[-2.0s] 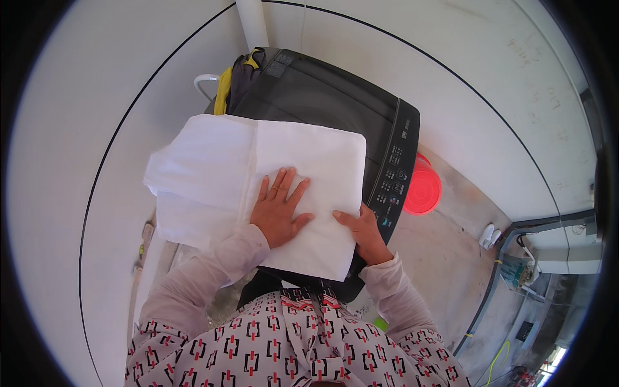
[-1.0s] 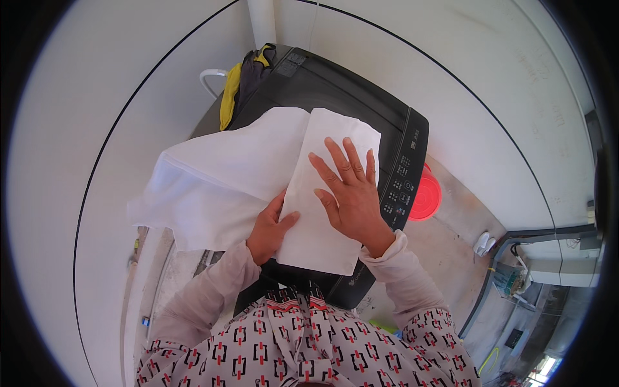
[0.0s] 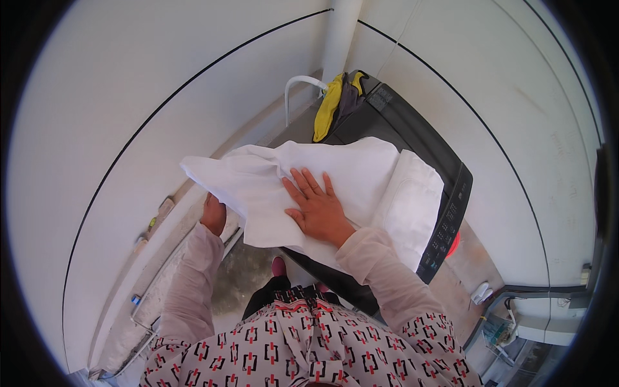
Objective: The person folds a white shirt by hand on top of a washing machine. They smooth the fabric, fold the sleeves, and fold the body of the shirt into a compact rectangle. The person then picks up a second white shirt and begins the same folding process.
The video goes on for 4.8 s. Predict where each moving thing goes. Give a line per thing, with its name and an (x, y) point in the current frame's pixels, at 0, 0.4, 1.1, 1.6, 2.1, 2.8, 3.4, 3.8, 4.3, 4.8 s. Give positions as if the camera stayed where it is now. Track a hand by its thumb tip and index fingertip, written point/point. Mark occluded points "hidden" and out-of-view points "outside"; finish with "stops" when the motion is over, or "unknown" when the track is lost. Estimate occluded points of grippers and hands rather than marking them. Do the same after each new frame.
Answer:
white shirt: (329, 193) (374, 206) (400, 215) (391, 215) (462, 243) (477, 241) (443, 239) (467, 316) outside outside
left hand: (232, 182)/(224, 170) (334, 212)/(338, 182) (328, 229)/(339, 205) (285, 196)/(274, 172) (389, 217)/(398, 181) (410, 288)/(423, 267) (376, 201)/(371, 172) (428, 261)/(436, 254) outside/(397, 383) outside
right hand: (289, 210)/(286, 180) (315, 254)/(306, 233) (346, 211)/(358, 177) (330, 228)/(347, 195) (345, 252)/(361, 217) (410, 257)/(412, 234) (412, 229)/(439, 222) (438, 300)/(442, 284) outside outside

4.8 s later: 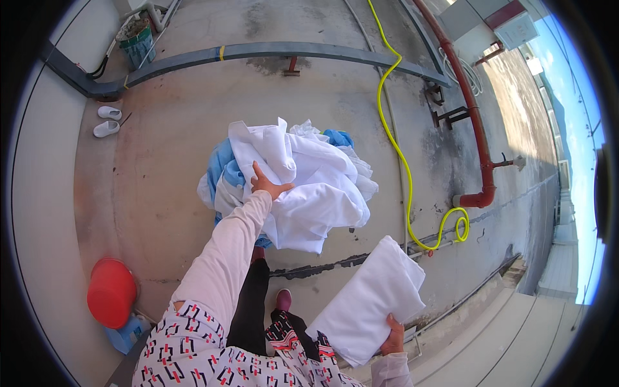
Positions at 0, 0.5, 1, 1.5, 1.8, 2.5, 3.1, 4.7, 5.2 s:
white shirt: (372, 300) (403, 260) (308, 174) (298, 172) (294, 183) stops
white long-sleeved shirt: (305, 189) (299, 170) (218, 311) (254, 345) outside hidden hidden hidden hidden
left hand: (291, 184)/(258, 161) (240, 182)/(246, 177) (182, 317)/(189, 316) outside/(236, 380) outside unknown
right hand: (386, 313)/(384, 303) (419, 272)/(416, 266) (331, 165)/(325, 160) (303, 218)/(286, 194) (243, 333)/(223, 327) unknown

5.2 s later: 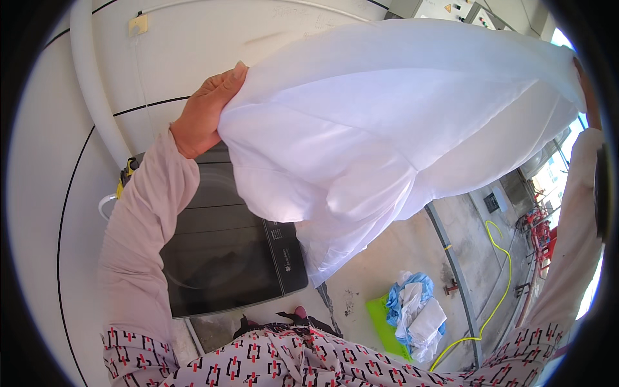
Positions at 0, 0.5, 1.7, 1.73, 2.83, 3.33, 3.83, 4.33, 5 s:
white long-sleeved shirt: (368, 145) (292, 95) (192, 222) (190, 223) (193, 251) (191, 245) (190, 245) (191, 245) (208, 243)
left hand: (236, 76)/(258, 98) (105, 27)/(109, 21) (200, 275)/(194, 254) (197, 275)/(191, 257) (178, 233)/(172, 226) (179, 234)/(173, 230) (179, 229)/(175, 227) (183, 238)/(182, 236) (125, 241)/(107, 230)

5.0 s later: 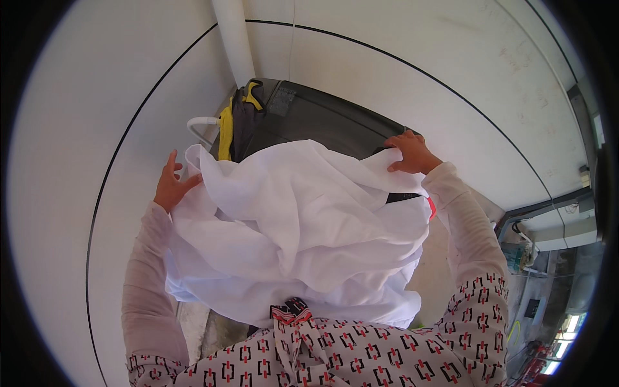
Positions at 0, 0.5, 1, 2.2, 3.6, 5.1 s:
white long-sleeved shirt: (300, 227) (367, 145) hidden (264, 211) (339, 210) (468, 227)
left hand: (192, 177)/(173, 154) outside unknown
right hand: (394, 171)/(386, 145) (590, 132)/(591, 133) (559, 310)/(563, 310) (550, 172)/(546, 159) (489, 284)/(493, 253) unknown

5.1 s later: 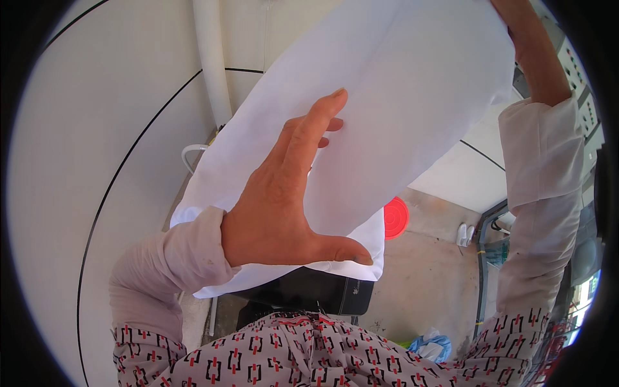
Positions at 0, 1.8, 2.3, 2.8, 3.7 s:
white long-sleeved shirt: (348, 164) (315, 186) (324, 208) (354, 225) (452, 357)
left hand: (361, 235)/(343, 97) (238, 254)/(236, 248) (226, 250)/(185, 201) (259, 200)/(259, 186) (486, 295)/(492, 289)

